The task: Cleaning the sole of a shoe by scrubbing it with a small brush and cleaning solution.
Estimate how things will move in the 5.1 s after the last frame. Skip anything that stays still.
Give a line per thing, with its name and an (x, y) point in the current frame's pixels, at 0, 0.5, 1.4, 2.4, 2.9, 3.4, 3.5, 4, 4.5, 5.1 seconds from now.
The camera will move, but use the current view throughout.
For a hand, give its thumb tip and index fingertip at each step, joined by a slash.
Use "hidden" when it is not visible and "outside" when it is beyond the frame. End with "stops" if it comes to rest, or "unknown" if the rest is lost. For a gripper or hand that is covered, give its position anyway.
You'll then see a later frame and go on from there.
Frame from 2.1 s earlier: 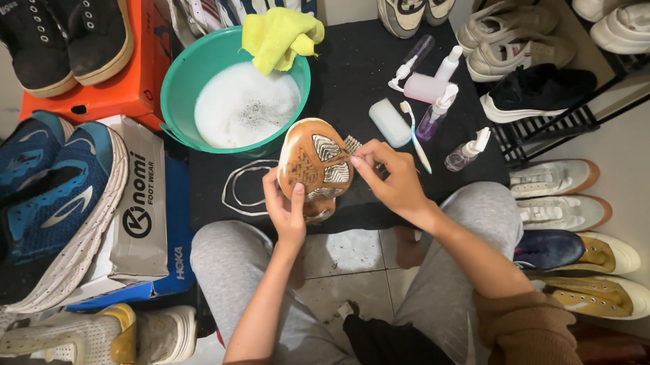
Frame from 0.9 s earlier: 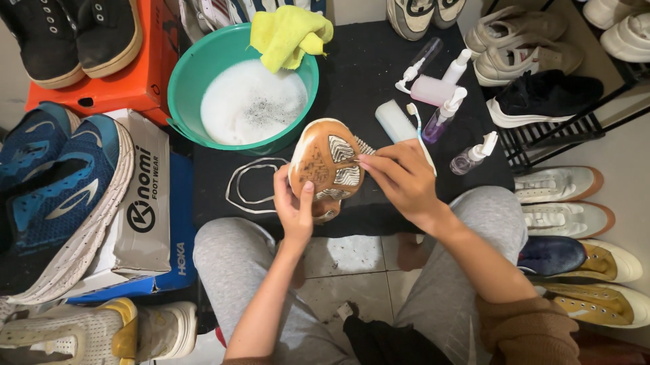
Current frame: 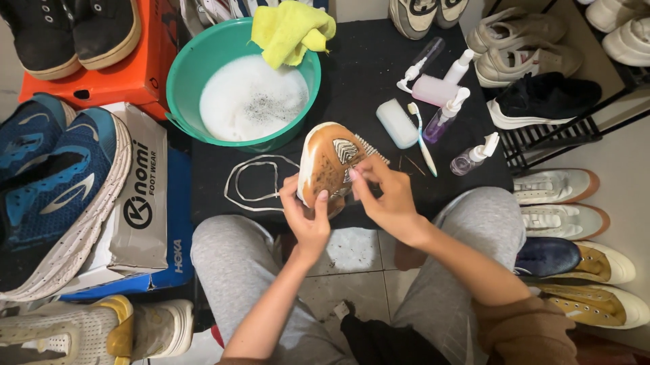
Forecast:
thin toothpick-like pick: (347, 169) (345, 170) (346, 161) (358, 146) (360, 152) (353, 153) stops
left hand: (327, 190)/(310, 182) (330, 191)/(313, 187) (339, 195)/(325, 194) (318, 188)/(305, 179) (304, 184)/(295, 172) (303, 185)/(296, 170) (302, 184)/(297, 170) (303, 184)/(296, 171) (305, 187)/(301, 174) (309, 186)/(304, 174)
right hand: (350, 173)/(353, 179) (350, 173)/(350, 182) (349, 165)/(346, 177) (365, 150)/(363, 152) (367, 152)/(363, 149) (362, 154)/(361, 153) stops

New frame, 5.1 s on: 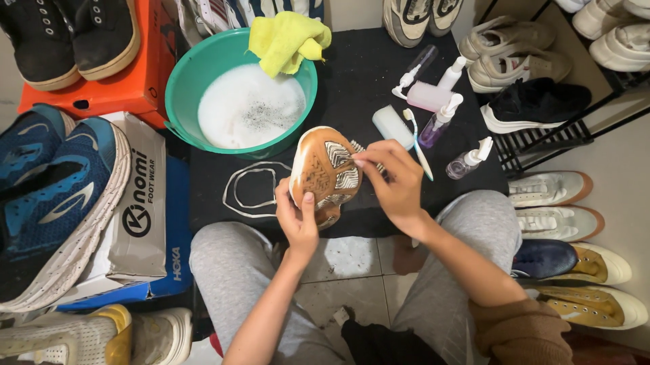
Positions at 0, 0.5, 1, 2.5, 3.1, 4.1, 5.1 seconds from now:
white sneaker with tan patterned sole: (325, 172) (322, 172) (320, 173) (328, 176) (331, 175) (340, 179) (336, 177)
thin toothpick-like pick: (349, 157) (354, 157) (355, 157) (359, 157) (356, 158) hidden (360, 168)
left hand: (308, 192)/(304, 180) (304, 191)/(299, 177) (301, 191)/(297, 178) (307, 193)/(304, 181) (314, 196)/(309, 181) (321, 197)/(319, 183) (316, 193)/(313, 178)
right hand: (357, 158)/(356, 158) (364, 156)/(362, 156) (363, 157)/(361, 157) (372, 153)/(366, 157) (365, 161)/(363, 161) (368, 169)/(356, 169) (376, 166)/(369, 170)

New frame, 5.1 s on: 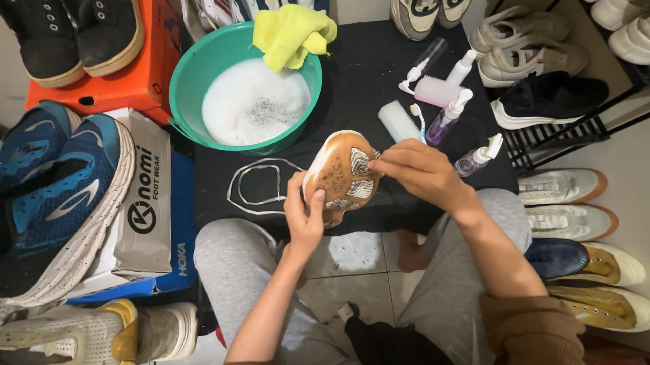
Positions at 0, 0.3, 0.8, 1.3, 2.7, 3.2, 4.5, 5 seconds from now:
white sneaker with tan patterned sole: (340, 174) (337, 173) (335, 173) (335, 172) (338, 174) (341, 175) (323, 174) (318, 174)
thin toothpick-like pick: (365, 165) (364, 165) (362, 162) (353, 166) hidden hidden (364, 154) (353, 159)
left hand: (320, 190)/(317, 175) (318, 188)/(314, 175) (316, 189)/(313, 177) (321, 189)/(315, 180) (338, 194)/(322, 191) (344, 194)/(328, 192) (301, 186)/(297, 173) (292, 184)/(292, 171)
right hand: (381, 163)/(374, 167) (377, 161)/(372, 163) (373, 163)/(367, 163) (364, 166)/(359, 167) (353, 165)/(357, 171) (363, 160)/(366, 163) (367, 152)/(370, 151) (358, 160)/(361, 158)

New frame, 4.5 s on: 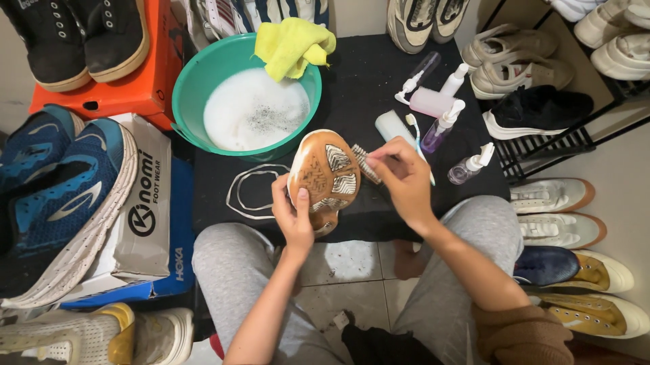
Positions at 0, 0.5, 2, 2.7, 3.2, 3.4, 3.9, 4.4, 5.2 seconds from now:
white sneaker with tan patterned sole: (324, 177) (319, 178) (269, 183) (307, 181) (309, 183) (309, 182) (314, 182) (327, 186) (331, 188)
thin toothpick-like pick: (364, 158) (353, 163) (303, 139) (330, 157) (334, 165) (332, 164) hidden hidden (359, 171)
left hand: (302, 189)/(299, 177) (294, 187)/(294, 175) (238, 191)/(239, 182) (279, 194)/(280, 184) (282, 195)/(283, 186) (287, 196)/(287, 185) (296, 197)/(291, 180) (305, 197)/(302, 177) (310, 194)/(307, 175)
right hand: (366, 157)/(370, 156) (358, 164)/(361, 163) (309, 140)/(309, 141) (333, 158)/(333, 155) (346, 165)/(339, 161) (345, 165)/(335, 161) (340, 159)/(334, 158) (354, 166)/(345, 168) (376, 167)/(365, 170)

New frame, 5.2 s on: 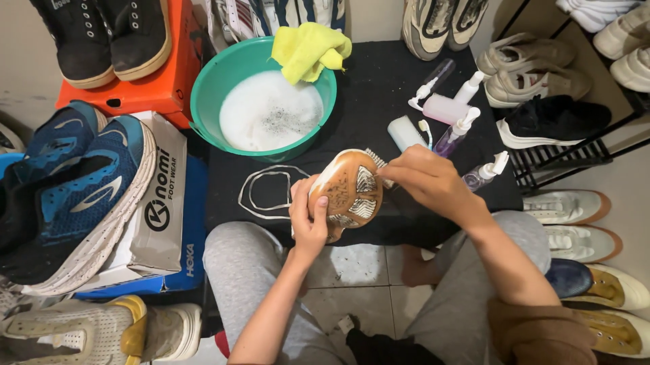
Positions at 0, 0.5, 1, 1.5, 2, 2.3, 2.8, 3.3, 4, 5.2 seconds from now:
white sneaker with tan patterned sole: (345, 191) (341, 187) (346, 191) (345, 188) (341, 186) (340, 186) (340, 186) (339, 187) (331, 184) (336, 187)
left hand: (324, 196)/(322, 177) (318, 193)/(317, 175) (329, 196)/(327, 177) (323, 192)/(322, 173) (318, 190)/(317, 172) (318, 190)/(317, 172) (318, 189)/(317, 171) (318, 190)/(315, 172) (308, 188)/(307, 169) (316, 193)/(313, 176)
right hand: (392, 170)/(381, 173) (380, 173)/(370, 174) (377, 187)/(373, 185) (385, 182)/(376, 179) (377, 171)/(370, 174) (373, 176)/(364, 176) (379, 176)/(369, 176) (380, 174)/(372, 176) (376, 168)/(374, 167) (377, 169)/(368, 172)

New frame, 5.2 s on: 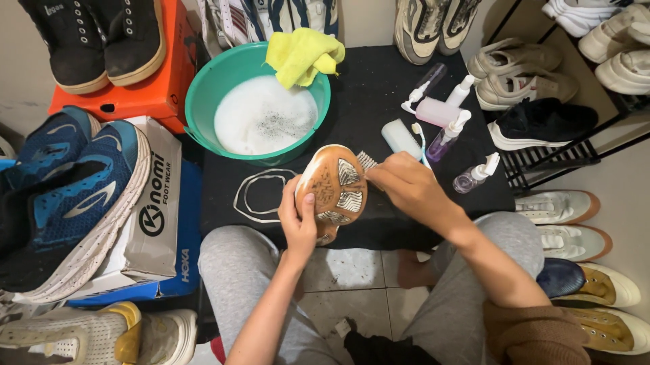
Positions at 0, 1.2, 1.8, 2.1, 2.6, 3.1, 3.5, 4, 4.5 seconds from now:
white sneaker with tan patterned sole: (331, 189) (344, 194) (343, 193) (341, 192) (343, 193) (339, 190) (332, 187) stops
thin toothpick-like pick: (363, 174) hidden (368, 180) (368, 177) (370, 168) (372, 158) (371, 165) (367, 174) (362, 172)
left hand: (310, 195)/(308, 178) (328, 199)/(324, 180) (326, 195)/(322, 177) (322, 194)/(320, 176) (330, 196)/(325, 177) (321, 191)/(318, 174) (312, 188)/(312, 174) stops
right hand: (371, 170)/(362, 173) (373, 178)/(362, 181) (381, 177)/(370, 181) (378, 175)/(372, 179) (371, 195)/(361, 191) (385, 163)/(378, 160) (382, 166)/(376, 164) (380, 172)/(372, 173) (375, 169)/(366, 171)

